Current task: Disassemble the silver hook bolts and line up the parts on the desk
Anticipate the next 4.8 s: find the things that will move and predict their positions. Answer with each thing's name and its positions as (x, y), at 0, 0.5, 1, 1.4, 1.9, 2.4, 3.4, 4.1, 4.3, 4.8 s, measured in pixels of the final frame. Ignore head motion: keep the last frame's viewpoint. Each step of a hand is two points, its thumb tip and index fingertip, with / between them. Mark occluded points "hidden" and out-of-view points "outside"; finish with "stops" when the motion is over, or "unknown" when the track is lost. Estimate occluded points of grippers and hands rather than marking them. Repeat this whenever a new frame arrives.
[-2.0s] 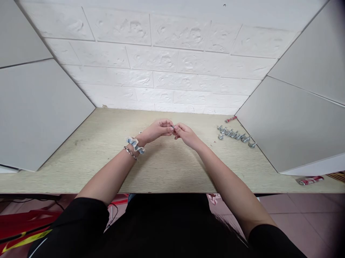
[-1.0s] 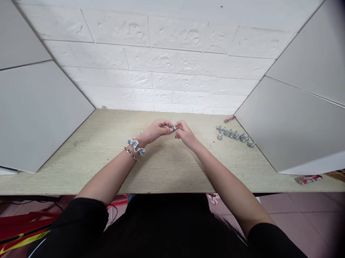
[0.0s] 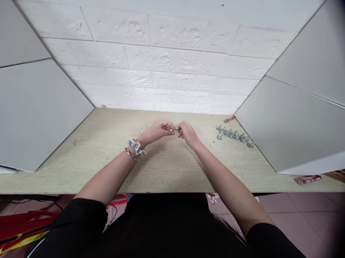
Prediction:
right hand: (179, 124)/(179, 128) (177, 129)/(176, 126) (174, 125)/(178, 135) (178, 125)/(179, 133) (181, 130)/(182, 128) (175, 128)/(179, 134) (181, 125)/(180, 132) (181, 130)/(180, 127) (181, 123)/(183, 133) (176, 121)/(180, 135)

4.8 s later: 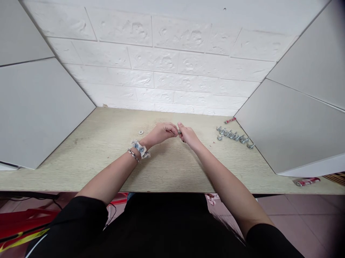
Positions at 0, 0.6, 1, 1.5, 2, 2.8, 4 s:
silver bolt: (178, 132) (175, 130) (174, 127) (169, 133) hidden hidden hidden
small silver nut: (178, 128) (177, 127) (177, 127) (172, 129) (176, 127) (174, 126) (162, 125)
left hand: (178, 135)/(177, 137) (176, 134)/(176, 133) (174, 125)/(173, 125) (175, 129)/(173, 133) (177, 129)/(177, 130) (163, 114)/(162, 115) (155, 108)/(154, 110)
right hand: (177, 121)/(181, 136) (175, 127)/(177, 127) (175, 129)/(178, 124) (173, 133)/(173, 128) (176, 123)/(179, 135) (175, 127)/(175, 126) (163, 126)/(162, 126)

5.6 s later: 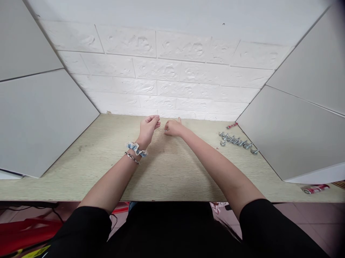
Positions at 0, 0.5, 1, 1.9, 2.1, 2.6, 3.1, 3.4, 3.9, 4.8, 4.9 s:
silver bolt: hidden hidden hidden hidden (173, 142) (175, 139) (175, 139) (176, 139) (179, 133) stops
flat silver washer: hidden hidden hidden hidden hidden hidden hidden hidden (162, 135) (145, 137) (145, 137)
left hand: (161, 116)/(159, 118) (161, 116)/(159, 118) (161, 117)/(160, 118) (177, 138)/(180, 136) (178, 136)/(180, 138) (178, 130)/(180, 138) (176, 140)/(179, 137) (178, 144)/(183, 136) (165, 139)/(165, 136) (146, 138)/(146, 138) (146, 138)/(145, 138)
right hand: (165, 133)/(165, 133) (165, 133)/(165, 133) (168, 126)/(165, 124) (173, 141)/(172, 139) (174, 141)/(174, 140) (170, 142)/(170, 139) (175, 138)/(174, 137) (175, 139)/(174, 140) (180, 133)/(178, 133) stops

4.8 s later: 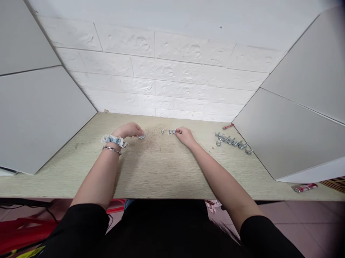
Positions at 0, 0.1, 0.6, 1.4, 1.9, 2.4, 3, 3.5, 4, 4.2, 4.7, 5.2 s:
silver bolt with nut and washer: (218, 143) (218, 143) (218, 143) (218, 143) (218, 143) (218, 143) (198, 145) (170, 147) (168, 146) (168, 146) (166, 144) (169, 141)
left hand: (143, 137)/(143, 137) (143, 137)/(142, 137) (144, 137)/(142, 137) (145, 140)/(144, 137) (142, 139)/(142, 140) (145, 138)/(144, 133) (166, 135)/(162, 138) (178, 141)/(174, 152) (177, 154)/(175, 158) (176, 147)/(176, 151) (174, 141)/(173, 144) (173, 137)/(173, 140)
right hand: (176, 133)/(174, 134) (176, 133)/(174, 133) (177, 134)/(174, 132) (180, 133)/(175, 131) (210, 121)/(206, 119) (219, 144)/(224, 145) (199, 145)/(200, 146) (171, 145)/(172, 145) (167, 157)/(170, 158) (167, 150)/(169, 154) (167, 144)/(167, 144) (176, 142)/(172, 139)

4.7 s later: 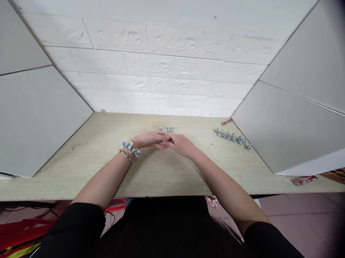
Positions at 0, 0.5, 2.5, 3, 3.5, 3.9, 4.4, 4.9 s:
silver bolt with nut and washer: (163, 143) (166, 139) (167, 131) (168, 132) (169, 134) (168, 133) (170, 130) (170, 130)
left hand: (171, 139)/(171, 141) (170, 135)/(170, 138) (175, 134)/(173, 132) (174, 135)/(173, 133) (176, 137)/(174, 131) (174, 137)/(172, 135) (173, 134)/(172, 128) (175, 135)/(173, 131)
right hand: (164, 142)/(164, 142) (173, 139)/(169, 137) unknown

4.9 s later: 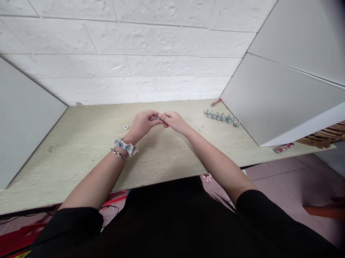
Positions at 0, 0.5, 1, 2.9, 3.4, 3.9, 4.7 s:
silver bolt with nut and washer: (158, 118) (157, 117) (158, 119) (165, 119) (164, 118) (151, 110) (147, 108)
left hand: (163, 121)/(161, 118) (161, 120)/(159, 118) (160, 121)/(159, 119) (166, 121)/(164, 118) (167, 122)/(167, 119) (154, 111)/(152, 110) (150, 108)/(147, 107)

